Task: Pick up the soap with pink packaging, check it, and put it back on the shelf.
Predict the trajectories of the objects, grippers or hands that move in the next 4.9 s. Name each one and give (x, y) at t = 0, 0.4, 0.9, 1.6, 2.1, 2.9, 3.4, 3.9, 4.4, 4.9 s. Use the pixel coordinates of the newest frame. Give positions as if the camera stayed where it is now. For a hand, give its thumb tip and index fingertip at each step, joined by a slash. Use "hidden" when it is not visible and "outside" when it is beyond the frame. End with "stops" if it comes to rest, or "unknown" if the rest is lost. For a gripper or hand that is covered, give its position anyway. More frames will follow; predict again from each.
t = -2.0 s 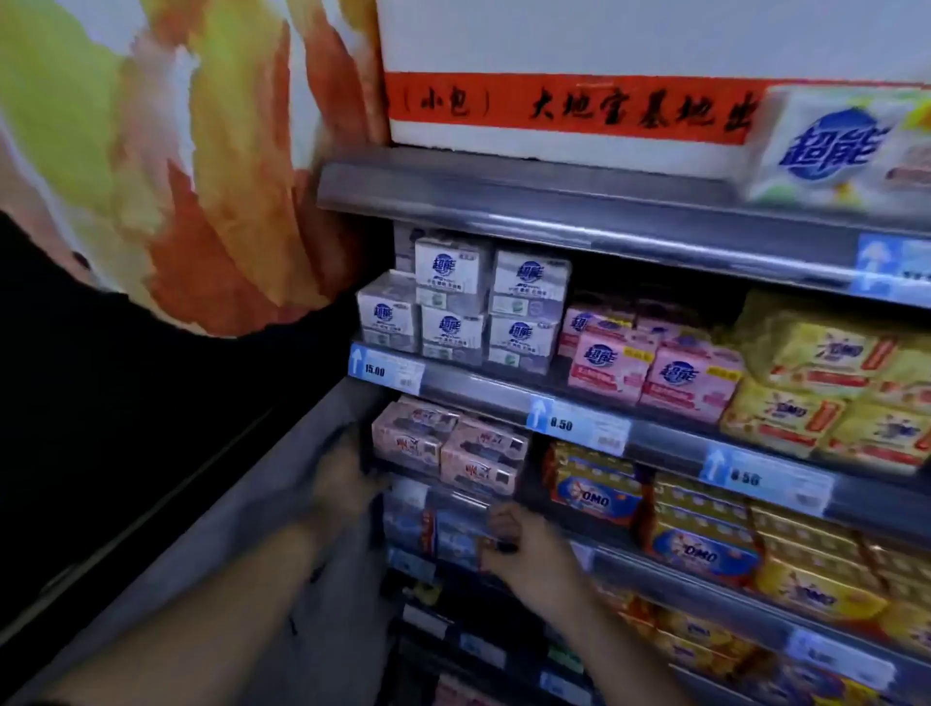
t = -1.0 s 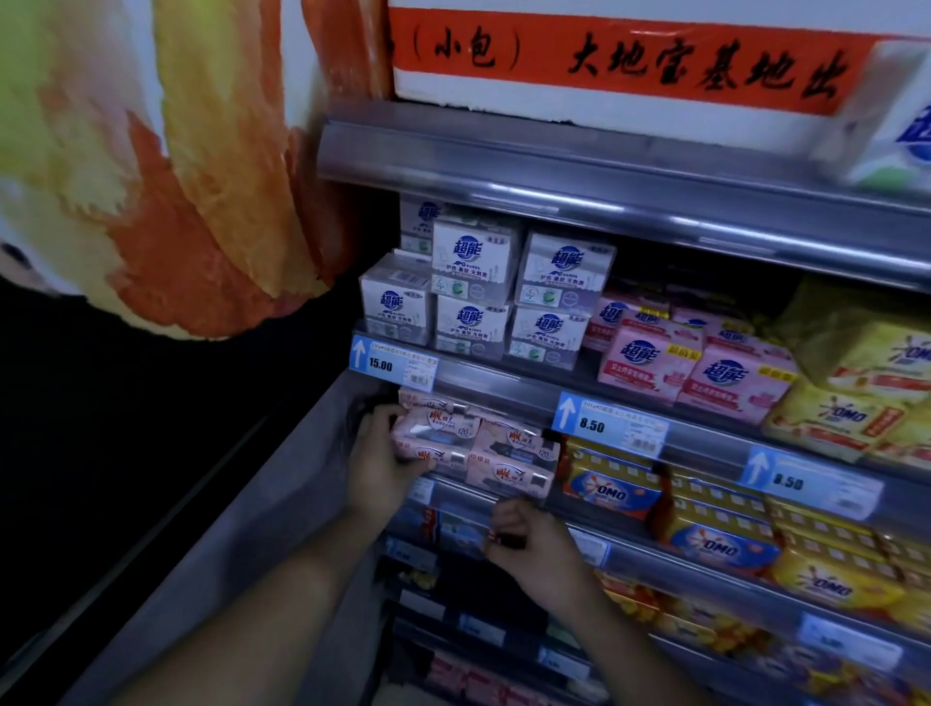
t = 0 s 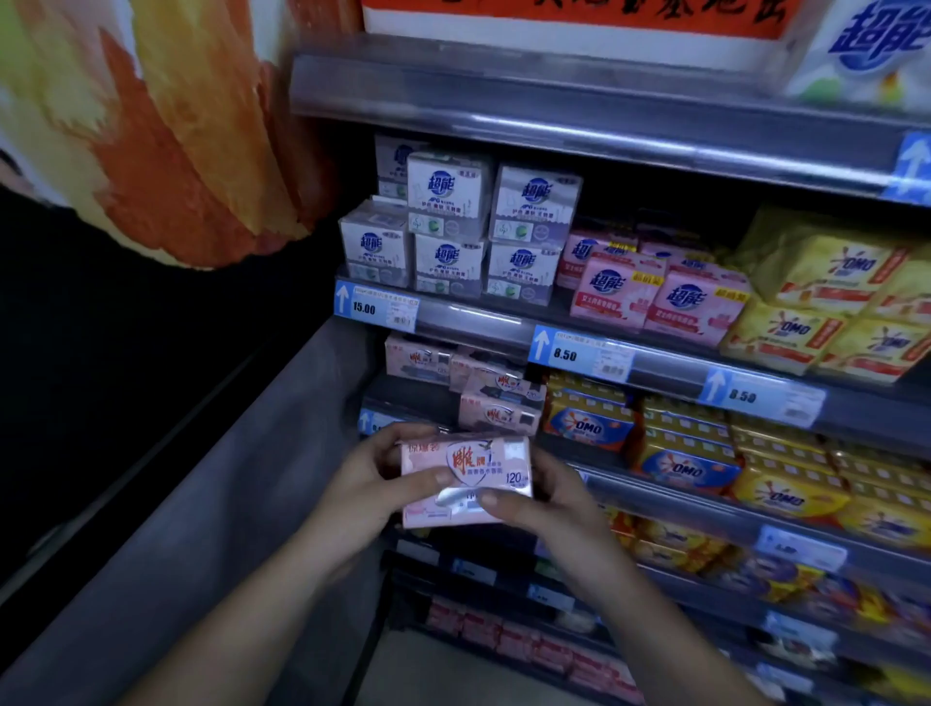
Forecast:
pink wrapped soap pack: (465, 479) (496, 464) (506, 473) (497, 467) (460, 449) (403, 388) (412, 381) stops
pink wrapped soap pack: (499, 412) (499, 412) (499, 412) (499, 412) (499, 412) (499, 412) (499, 412) (499, 412) (502, 390) (521, 436)
left hand: (452, 488)/(437, 441) (467, 458)/(461, 437) (482, 481)/(466, 422) (481, 501)/(470, 408) (436, 465)/(433, 423) (394, 415)/(385, 372) (405, 402)/(388, 376) (417, 420)/(404, 394) (489, 414)/(469, 372) (503, 455)/(485, 415)
right hand: (479, 500)/(482, 455) (501, 499)/(523, 430) (519, 504)/(534, 453) (537, 456)/(533, 446) (492, 485)/(506, 425) (421, 449)/(440, 384) (426, 452)/(445, 397) (506, 457)/(505, 436) (524, 448)/(533, 396) (540, 470)/(563, 428)

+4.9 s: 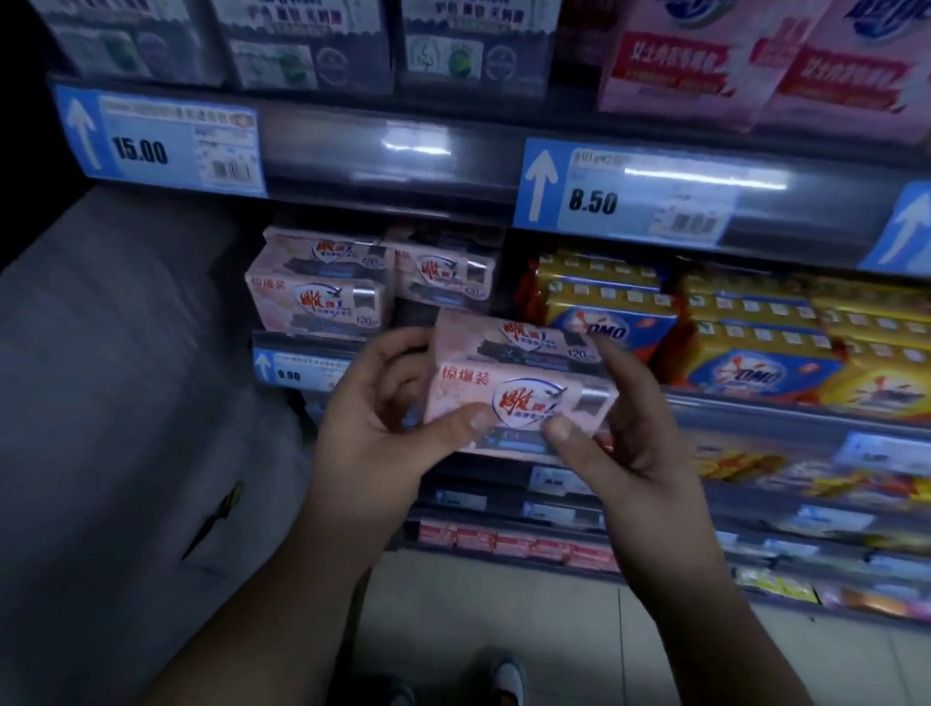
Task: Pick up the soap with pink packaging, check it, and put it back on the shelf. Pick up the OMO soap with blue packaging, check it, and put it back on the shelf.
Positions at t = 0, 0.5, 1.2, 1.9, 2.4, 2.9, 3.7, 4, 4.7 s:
pink wrapped soap pack: (519, 389) (609, 500) (741, 510) (645, 508) (604, 505) (494, 336) (451, 303) (454, 299) (465, 308)
left hand: (484, 413)/(443, 342) (533, 503)/(527, 432) (678, 573)/(571, 388) (578, 555)/(519, 423) (556, 534)/(494, 482) (445, 363)/(432, 324) (419, 327)/(396, 306) (420, 337)/(391, 321) (608, 362)/(564, 264)
right hand: (549, 425)/(579, 346) (643, 538)/(664, 420) (793, 521)/(756, 415) (790, 552)/(715, 447) (659, 517)/(640, 493) (539, 408)/(555, 333) (469, 383)/(500, 295) (479, 384)/(506, 302) (673, 457)/(671, 397)

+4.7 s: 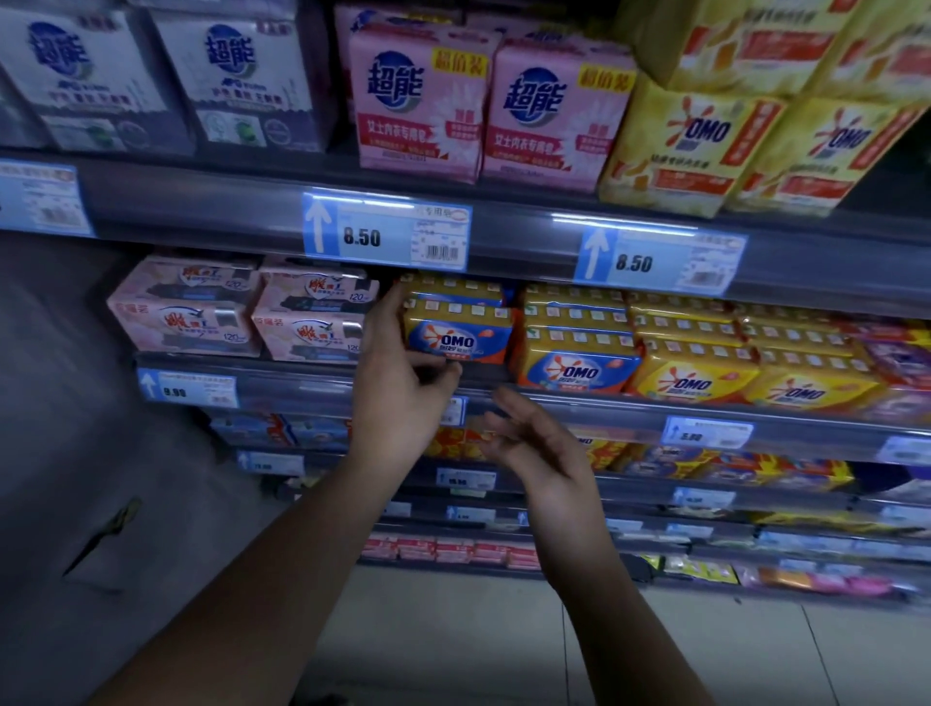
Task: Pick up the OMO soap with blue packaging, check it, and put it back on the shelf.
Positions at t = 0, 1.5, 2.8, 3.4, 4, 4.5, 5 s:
blue OMO soap bar: (457, 335) (522, 445) (505, 458) (496, 435) (458, 349) (450, 335) (445, 345)
left hand: (459, 366)/(411, 283) (473, 468)/(462, 412) (453, 493)/(450, 409) (420, 465)/(412, 399) (401, 368)/(388, 323) (401, 370)/(404, 315) (386, 397)/(386, 338)
right hand: (496, 443)/(502, 393) (593, 449)/(600, 432) (587, 446)/(553, 441) (567, 460)/(570, 409) (493, 409)/(515, 341) (470, 422)/(483, 356) (451, 447)/(489, 360)

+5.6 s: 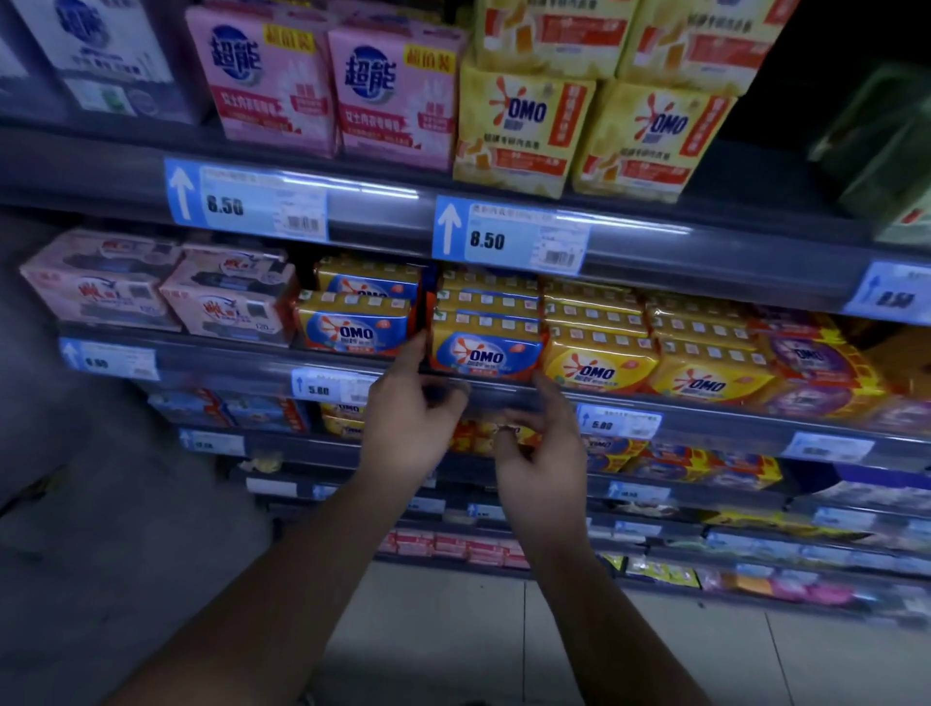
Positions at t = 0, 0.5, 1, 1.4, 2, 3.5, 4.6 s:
blue OMO soap bar: (487, 349) (494, 346) (510, 380) (547, 398) (578, 415) (482, 344) (502, 337)
left hand: (462, 378)/(440, 329) (461, 346)/(440, 330) (465, 382)/(457, 363) (474, 389)/(490, 395) (473, 397)/(488, 417) (428, 365)/(415, 327) (502, 392)/(494, 372)
right hand: (505, 427)/(535, 369) (534, 419)/(565, 361) (557, 388)/(560, 364) (617, 407)/(604, 405) (643, 408)/(631, 413) (528, 393)/(533, 339) (606, 413)/(607, 376)

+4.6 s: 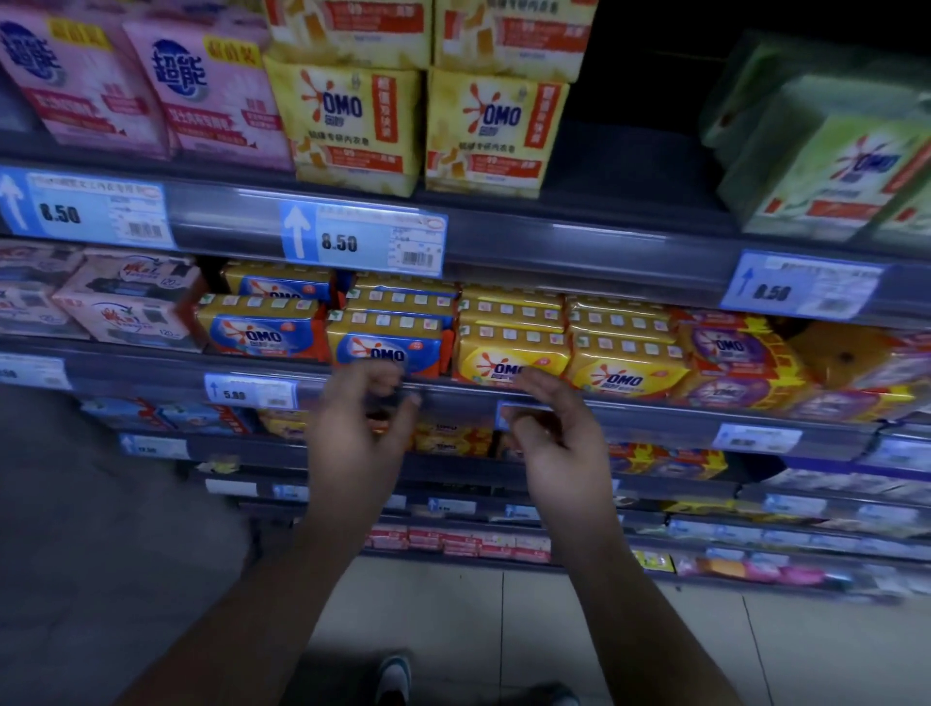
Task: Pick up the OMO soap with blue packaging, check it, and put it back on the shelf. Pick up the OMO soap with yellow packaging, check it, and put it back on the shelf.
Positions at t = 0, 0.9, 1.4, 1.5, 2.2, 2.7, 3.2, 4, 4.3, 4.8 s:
yellow OMO soap bar: (509, 358) (518, 357) (521, 355) (521, 359) (539, 374) (551, 379) (551, 374) (550, 377) (546, 379) (507, 355)
left hand: (408, 393)/(397, 373) (474, 378)/(452, 343) (484, 359)/(465, 323) (491, 365)/(469, 333) (452, 354)/(463, 349) (473, 373)/(482, 361) (464, 362)/(465, 363) (466, 364)/(463, 359) (458, 364)/(459, 357) (461, 366)/(440, 326)
right hand: (515, 412)/(516, 374) (538, 420)/(562, 370) (544, 428)/(561, 376) (544, 426)/(561, 376) (590, 381)/(582, 373) (614, 384)/(599, 369) (619, 385)/(610, 371) (624, 379)/(614, 388) (623, 382)/(620, 394) (558, 383)/(566, 351)

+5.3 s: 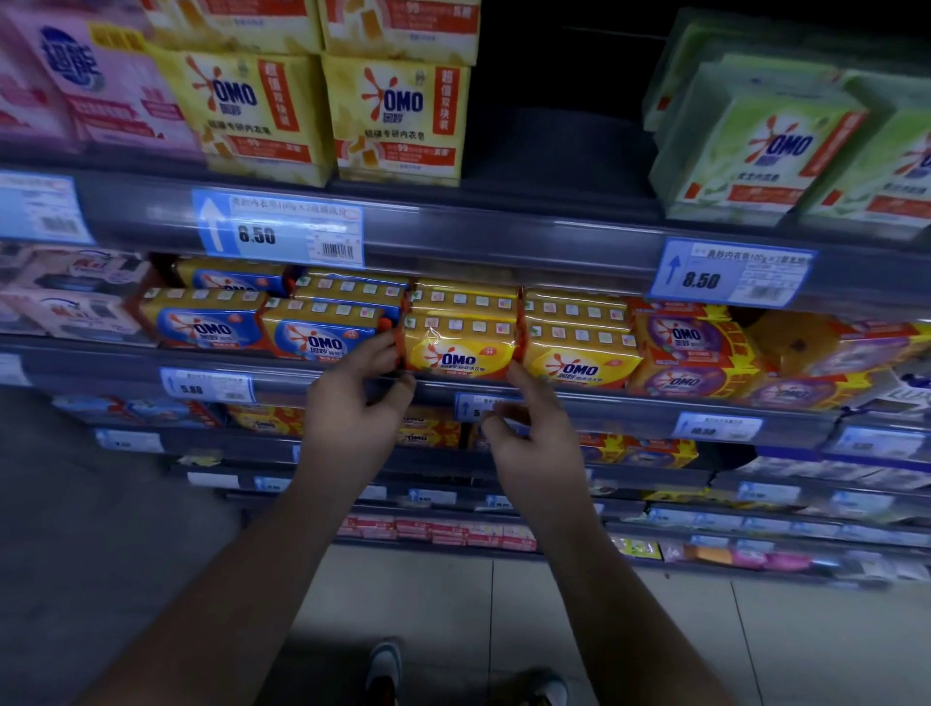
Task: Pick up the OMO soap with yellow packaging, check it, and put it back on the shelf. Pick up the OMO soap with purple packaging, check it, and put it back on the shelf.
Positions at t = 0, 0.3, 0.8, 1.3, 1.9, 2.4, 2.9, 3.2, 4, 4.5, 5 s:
yellow OMO soap bar: (580, 358) (580, 358) (580, 358) (612, 382) (672, 425) (663, 427) (674, 405) (624, 403) (586, 367) stops
left hand: (406, 376)/(395, 329) (402, 382)/(391, 341) (562, 400)/(527, 343) (569, 371)/(546, 332) (579, 406)/(607, 414) (580, 407)/(589, 412) (587, 414)/(612, 409) (542, 383)/(557, 376) (525, 374)/(521, 361) (535, 390)/(539, 366) (659, 427)/(662, 379)
right hand: (488, 407)/(511, 355) (524, 406)/(529, 369) (609, 411)/(628, 366) (657, 385)/(662, 383) (735, 403)/(730, 406) (721, 408)/(727, 417) (727, 414)/(752, 403) (691, 396)/(676, 376) (630, 406)/(643, 360) (614, 439)/(623, 380) (716, 437)/(730, 394)

